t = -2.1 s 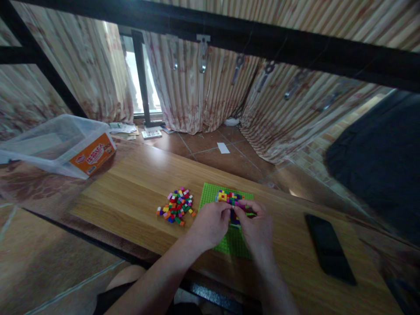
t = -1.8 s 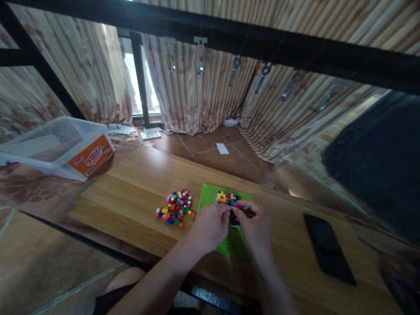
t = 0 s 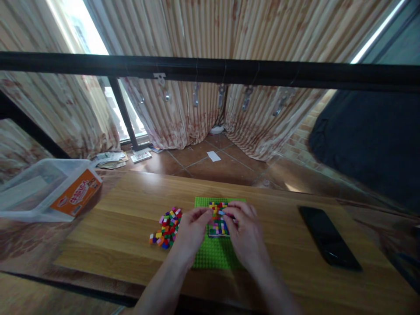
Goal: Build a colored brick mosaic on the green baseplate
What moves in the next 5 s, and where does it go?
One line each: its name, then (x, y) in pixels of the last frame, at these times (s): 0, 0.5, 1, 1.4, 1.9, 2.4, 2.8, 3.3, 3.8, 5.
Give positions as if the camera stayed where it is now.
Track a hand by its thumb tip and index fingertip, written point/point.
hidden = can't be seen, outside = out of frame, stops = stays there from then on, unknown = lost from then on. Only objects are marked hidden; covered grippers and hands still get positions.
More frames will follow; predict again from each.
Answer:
small yellow brick: hidden hidden hidden hidden (201, 223) (205, 227) (220, 214) (219, 219) (222, 217) hidden
left hand: (214, 211)/(215, 214) (219, 220)/(228, 220) (219, 223)/(228, 220) (221, 223)/(229, 221) (190, 196)/(207, 196) (190, 195)/(214, 197) (187, 196)/(203, 196) (192, 200)/(201, 200) (214, 210)/(217, 223) (213, 206)/(212, 235)
right hand: (226, 214)/(221, 214) (224, 215)/(220, 213) (226, 214)/(228, 205) (225, 213)/(228, 204) (233, 210)/(229, 207) (203, 230)/(200, 226) (223, 217)/(220, 215) (223, 218)/(222, 220) (227, 215)/(226, 214) (231, 208)/(232, 206)

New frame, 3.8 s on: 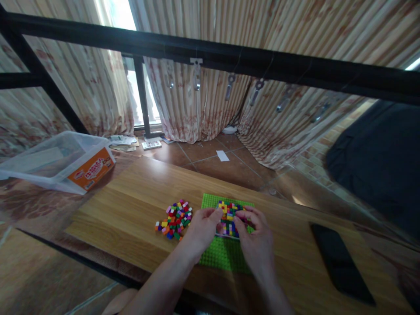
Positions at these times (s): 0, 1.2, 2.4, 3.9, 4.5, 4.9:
left hand: (225, 210)/(227, 223) (225, 205)/(221, 234) (141, 179)/(148, 180) (170, 198)/(169, 202) unknown
right hand: (237, 216)/(235, 216) (242, 211)/(242, 209) (162, 239)/(183, 206) (167, 217)/(172, 213) (166, 217)/(171, 218) (170, 217)/(176, 221)

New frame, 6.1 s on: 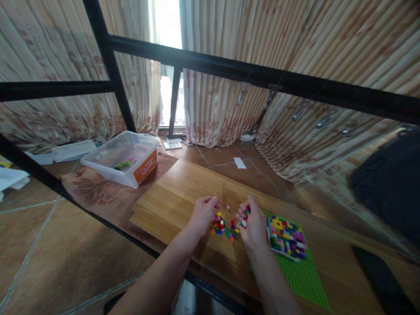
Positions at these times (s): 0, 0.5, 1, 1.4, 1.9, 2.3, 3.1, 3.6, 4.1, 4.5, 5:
pile of loose colored bricks: (225, 227) (225, 227) (225, 227) (225, 227) (215, 224) (224, 223) stops
handful of colored bricks: (245, 216) (224, 206) (212, 205) (201, 197) (201, 198) (217, 206) (259, 221) (298, 241) (297, 247) (274, 228) (273, 229)
left hand: (219, 199)/(221, 204) (216, 195)/(225, 194) unknown
right hand: (248, 195)/(246, 209) (235, 189)/(229, 197) (225, 186)/(213, 184) (243, 206)/(239, 200) (226, 205)/(221, 199) (227, 212)/(223, 209) (276, 223)/(268, 225) (303, 230)/(295, 237) (322, 234)/(313, 236) (320, 240)/(310, 240) (290, 232)/(287, 234)

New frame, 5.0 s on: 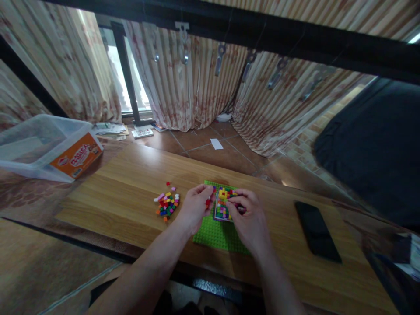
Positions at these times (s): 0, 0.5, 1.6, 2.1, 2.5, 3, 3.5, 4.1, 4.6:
handful of colored bricks: (209, 201) (210, 204) (211, 205) (210, 204) (209, 205) (217, 209) (217, 210) (211, 208) (205, 201)
left hand: (216, 188)/(213, 194) (217, 189)/(214, 195) (218, 190)/(216, 196) (218, 189)/(215, 196) (220, 191)/(217, 197) (233, 196)/(225, 201) (229, 195)/(224, 202) (214, 193)/(218, 199) (208, 189)/(210, 194)
right hand: (229, 201)/(228, 204) (225, 200)/(224, 203) (229, 194)/(233, 188) (226, 194)/(232, 188) (232, 195)/(234, 190) (232, 199)/(227, 197) (236, 199)/(233, 196) (224, 203)/(220, 199) (225, 203)/(225, 203)

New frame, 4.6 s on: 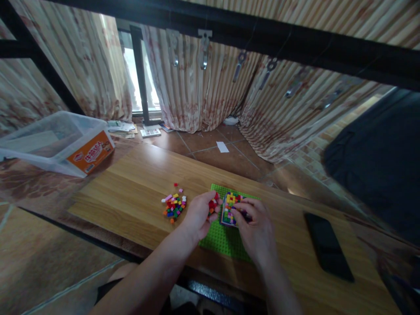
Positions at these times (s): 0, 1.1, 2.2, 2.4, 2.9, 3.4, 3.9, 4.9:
handful of colored bricks: (213, 206) (215, 207) (220, 213) (221, 212) (215, 209) (220, 214) (219, 214) (217, 210)
left hand: (216, 193)/(219, 198) (222, 194)/(221, 200) (233, 200)/(229, 207) (230, 199)/(228, 207) (221, 198)/(221, 203) (227, 204)/(225, 206) (229, 205)/(225, 207) (225, 199)/(227, 203)
right hand: (233, 209)/(232, 208) (237, 204)/(238, 198) (229, 205)/(226, 199) (232, 204)/(229, 200) (228, 206)/(226, 201) (229, 206)/(230, 200) (231, 205)/(227, 203) (226, 212)/(220, 207)

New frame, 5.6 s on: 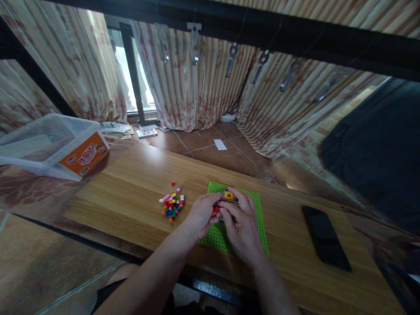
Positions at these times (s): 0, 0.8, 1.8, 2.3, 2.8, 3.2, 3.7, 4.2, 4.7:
handful of colored bricks: (216, 210) (218, 213) hidden hidden hidden (214, 205) (210, 202) (213, 199) (214, 201)
left hand: (224, 197)/(226, 202) (232, 200)/(229, 208) (221, 197)/(220, 204) (225, 198)/(224, 206) (223, 197)/(222, 204) (221, 191)/(221, 199) (214, 186)/(220, 192) (213, 185)/(221, 185) (215, 186)/(224, 187)
right hand: (223, 209)/(216, 206) (231, 204)/(228, 200) (236, 203)/(233, 201) (231, 204)/(229, 203) (235, 201)/(234, 198) (233, 199)/(235, 192) (232, 199)/(236, 191) (227, 207)/(225, 197) (233, 203)/(230, 200)

